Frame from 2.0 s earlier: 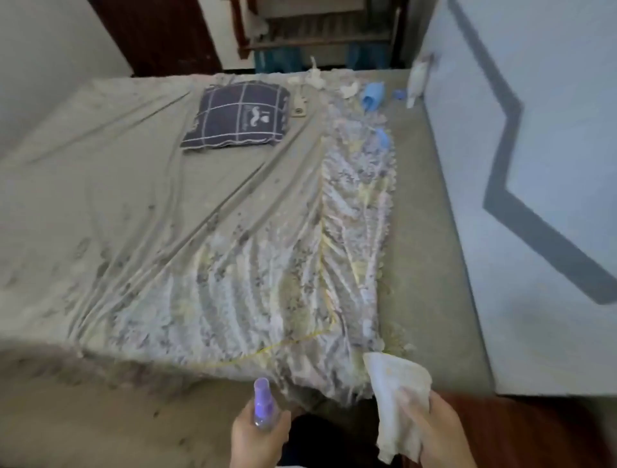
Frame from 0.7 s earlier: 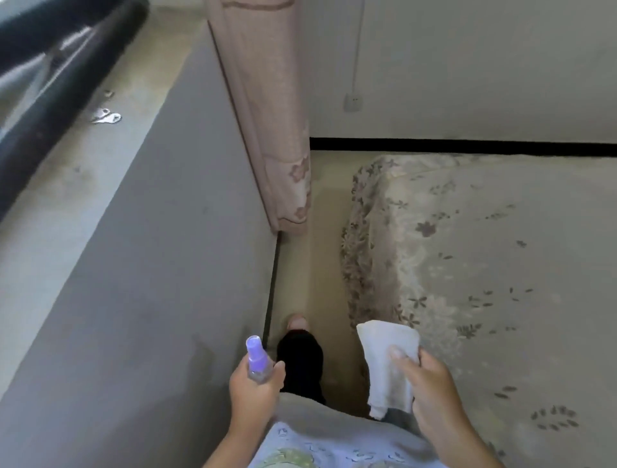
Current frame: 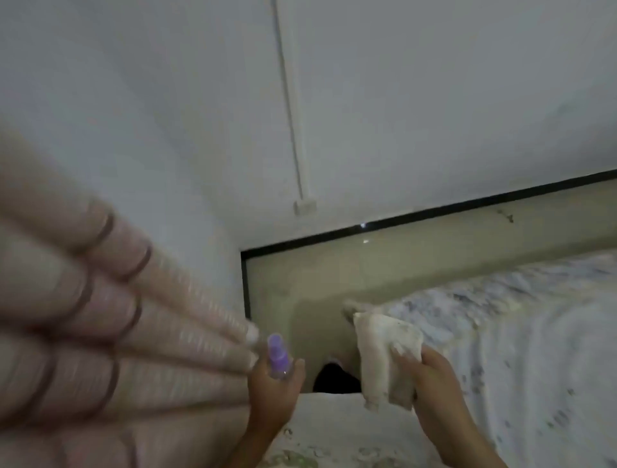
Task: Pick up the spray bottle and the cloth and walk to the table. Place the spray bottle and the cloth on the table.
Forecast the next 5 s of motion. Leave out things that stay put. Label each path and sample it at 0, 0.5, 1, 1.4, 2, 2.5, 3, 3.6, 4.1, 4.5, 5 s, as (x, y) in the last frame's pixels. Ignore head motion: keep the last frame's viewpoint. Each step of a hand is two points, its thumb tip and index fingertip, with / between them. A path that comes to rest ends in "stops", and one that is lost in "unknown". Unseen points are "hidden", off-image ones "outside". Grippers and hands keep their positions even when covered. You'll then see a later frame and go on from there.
small clear spray bottle with purple nozzle: (280, 360) (319, 164) (463, 117) (571, 87) outside outside outside outside hidden hidden hidden
white cloth: (386, 357) (405, 192) (519, 157) outside outside outside outside outside hidden hidden hidden
small clear bottle cap: (276, 343) (320, 150) (472, 106) (583, 76) outside outside outside outside hidden hidden hidden
left hand: (303, 354)/(292, 370) (331, 172)/(328, 169) (465, 129)/(465, 119) (575, 99)/(578, 89) outside outside outside outside unknown
right hand: (393, 347)/(380, 348) (409, 184)/(402, 184) (530, 151)/(522, 149) outside outside outside outside outside unknown

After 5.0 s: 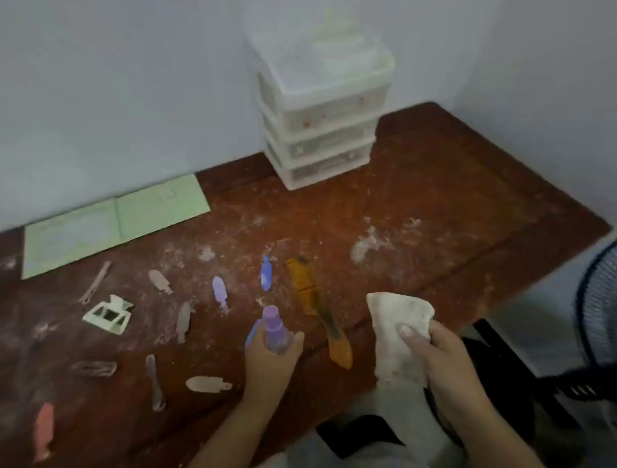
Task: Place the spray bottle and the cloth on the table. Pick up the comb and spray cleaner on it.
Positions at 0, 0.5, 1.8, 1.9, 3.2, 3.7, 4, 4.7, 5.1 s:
small clear spray bottle with purple nozzle: (276, 334) (209, 275) (215, 236) (172, 242) (137, 314) (253, 298) (347, 263) (357, 270) (351, 268)
white cloth: (398, 336) (249, 205) (255, 206) stops
amber comb: (318, 307) (318, 307) (318, 307) (318, 307) (318, 307) (318, 307) (318, 307) (318, 302) (312, 295)
small clear bottle cap: (271, 315) (191, 253) (316, 177) (328, 170) (202, 228) stops
left hand: (300, 333)/(288, 342) (225, 270)/(213, 274) (234, 251)/(216, 243) (194, 260)/(177, 253) (152, 317)/(131, 300) (258, 323)/(243, 306) (292, 328)/(268, 311) (334, 341)/(317, 339) (310, 338)/(314, 338)
right hand: (395, 328)/(387, 329) (263, 197)/(270, 187) (299, 196)/(315, 188) (313, 176)/(324, 176) (165, 265)/(151, 269) (259, 258)/(252, 257) (346, 242)/(334, 242) (357, 269)/(349, 249) (340, 270)/(335, 249)

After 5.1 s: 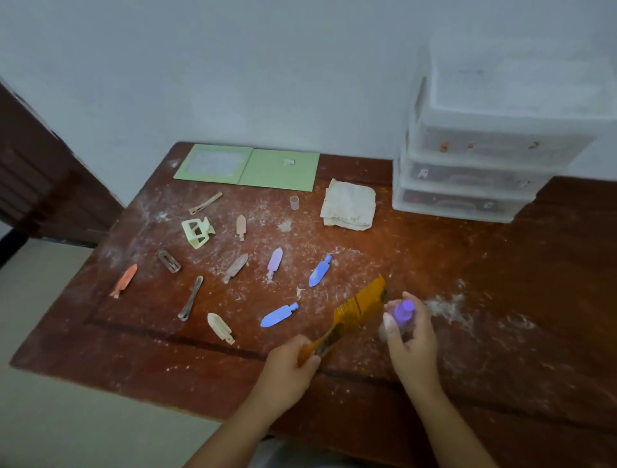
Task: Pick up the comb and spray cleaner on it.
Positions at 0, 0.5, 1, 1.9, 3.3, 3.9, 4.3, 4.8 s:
small clear spray bottle with purple nozzle: (397, 319) (361, 317) (330, 330) (304, 281) (238, 338) (286, 322) (326, 286) (343, 265)
amber comb: (345, 318) (296, 292) (291, 301) (257, 296) (245, 279) (289, 296) (298, 272) (301, 263)
left hand: (316, 355)/(317, 358) (283, 334)/(284, 332) (260, 346)/(260, 345) (215, 345)/(215, 347) (206, 308)/(220, 304) (253, 321)/(254, 307) (259, 302)/(260, 278) (259, 284)/(267, 272)
right hand: (382, 314)/(394, 290) (334, 312)/(356, 275) (324, 325)/(332, 283) (298, 282)/(305, 245) (230, 333)/(236, 291) (282, 316)/(276, 271) (319, 289)/(319, 247) (327, 267)/(332, 225)

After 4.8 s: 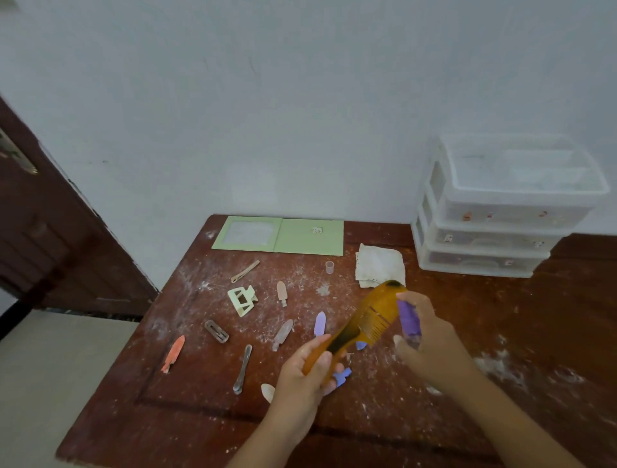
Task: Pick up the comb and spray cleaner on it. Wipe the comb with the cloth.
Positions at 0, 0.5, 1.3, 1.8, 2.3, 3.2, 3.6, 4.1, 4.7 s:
small clear spray bottle with purple nozzle: (411, 328) (375, 371) (411, 341) (343, 285) stops
white cloth: (380, 265) (380, 265) (380, 265) (380, 265) (376, 265) (372, 290) (431, 284) (447, 292) (470, 338)
amber comb: (359, 326) (359, 320) (297, 349) (285, 333) (277, 334) (394, 255) (409, 336) (410, 348) (374, 314)
left hand: (330, 350)/(337, 338) (320, 334)/(343, 328) (281, 386)/(287, 378) (262, 369)/(266, 369) (270, 366)/(274, 368) (348, 321)/(366, 306) (377, 354)/(408, 344) (374, 365)/(404, 359) (341, 334)/(366, 335)
right hand: (392, 330)/(391, 290) (356, 367)/(344, 327) (398, 339)/(405, 327) (335, 286)/(345, 285) (380, 265)/(397, 257) (378, 310)/(360, 289) (440, 296)/(425, 268) (449, 307)/(439, 283) (470, 339)/(447, 316)

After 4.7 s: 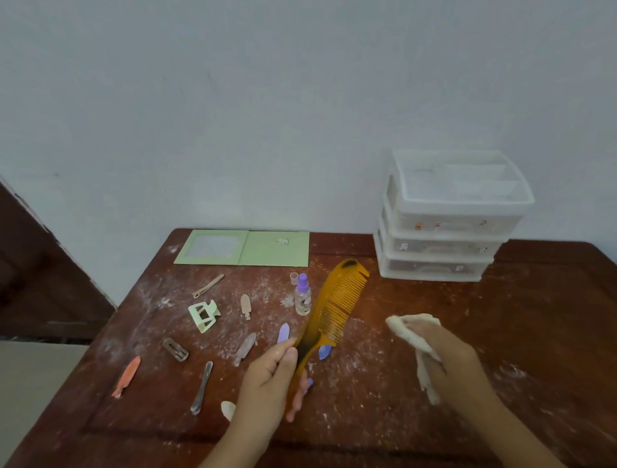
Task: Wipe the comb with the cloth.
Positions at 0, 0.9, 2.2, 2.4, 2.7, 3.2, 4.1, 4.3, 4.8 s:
white cloth: (416, 340) (361, 300) (407, 345) (402, 335) (358, 350) (348, 384) (397, 266) (389, 297) (390, 293)
amber comb: (325, 321) (326, 349) (343, 364) (330, 313) (295, 321) (295, 328) (326, 357) (329, 368) (342, 357)
left hand: (294, 343)/(317, 342) (317, 377)/(314, 345) (315, 404)/(322, 362) (284, 334)/(244, 290) (334, 370)/(343, 359) (313, 340)/(325, 347) (312, 363)/(331, 365) (335, 381)/(349, 379) (335, 397)/(342, 373)
right hand: (416, 341)/(395, 320) (375, 329)/(351, 298) (394, 329)/(380, 310) (398, 315)/(398, 298) (351, 344)/(356, 324) (347, 364)/(354, 348) (394, 253)/(386, 221) (381, 288)/(362, 265) (396, 271)/(387, 254)

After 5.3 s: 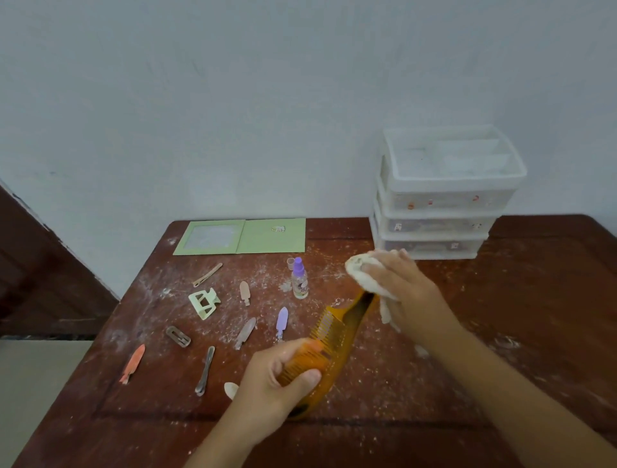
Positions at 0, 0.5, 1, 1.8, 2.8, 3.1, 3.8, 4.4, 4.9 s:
white cloth: (374, 278) (327, 339) (342, 339) (360, 323) (399, 341) (386, 356) (354, 377) (337, 302) (337, 315)
amber comb: (329, 345) (322, 304) (303, 297) (322, 290) (331, 330) (321, 336) (283, 320) (321, 321) (311, 328)
left hand: (326, 368)/(327, 361) (310, 347)/(328, 333) (291, 320)/(309, 311) (310, 314)/(321, 306) (294, 352)/(306, 343) (263, 332)/(279, 325) (292, 343)/(292, 318) (315, 355)/(316, 317) (303, 361)/(315, 330)
right hand: (379, 280)/(357, 263) (331, 339)/(312, 331) (345, 350)/(333, 354) (366, 294)/(358, 275) (375, 324)/(379, 300) (364, 333)/(365, 333) (351, 359)/(333, 355) (322, 309)/(333, 296) (351, 307)/(331, 302)

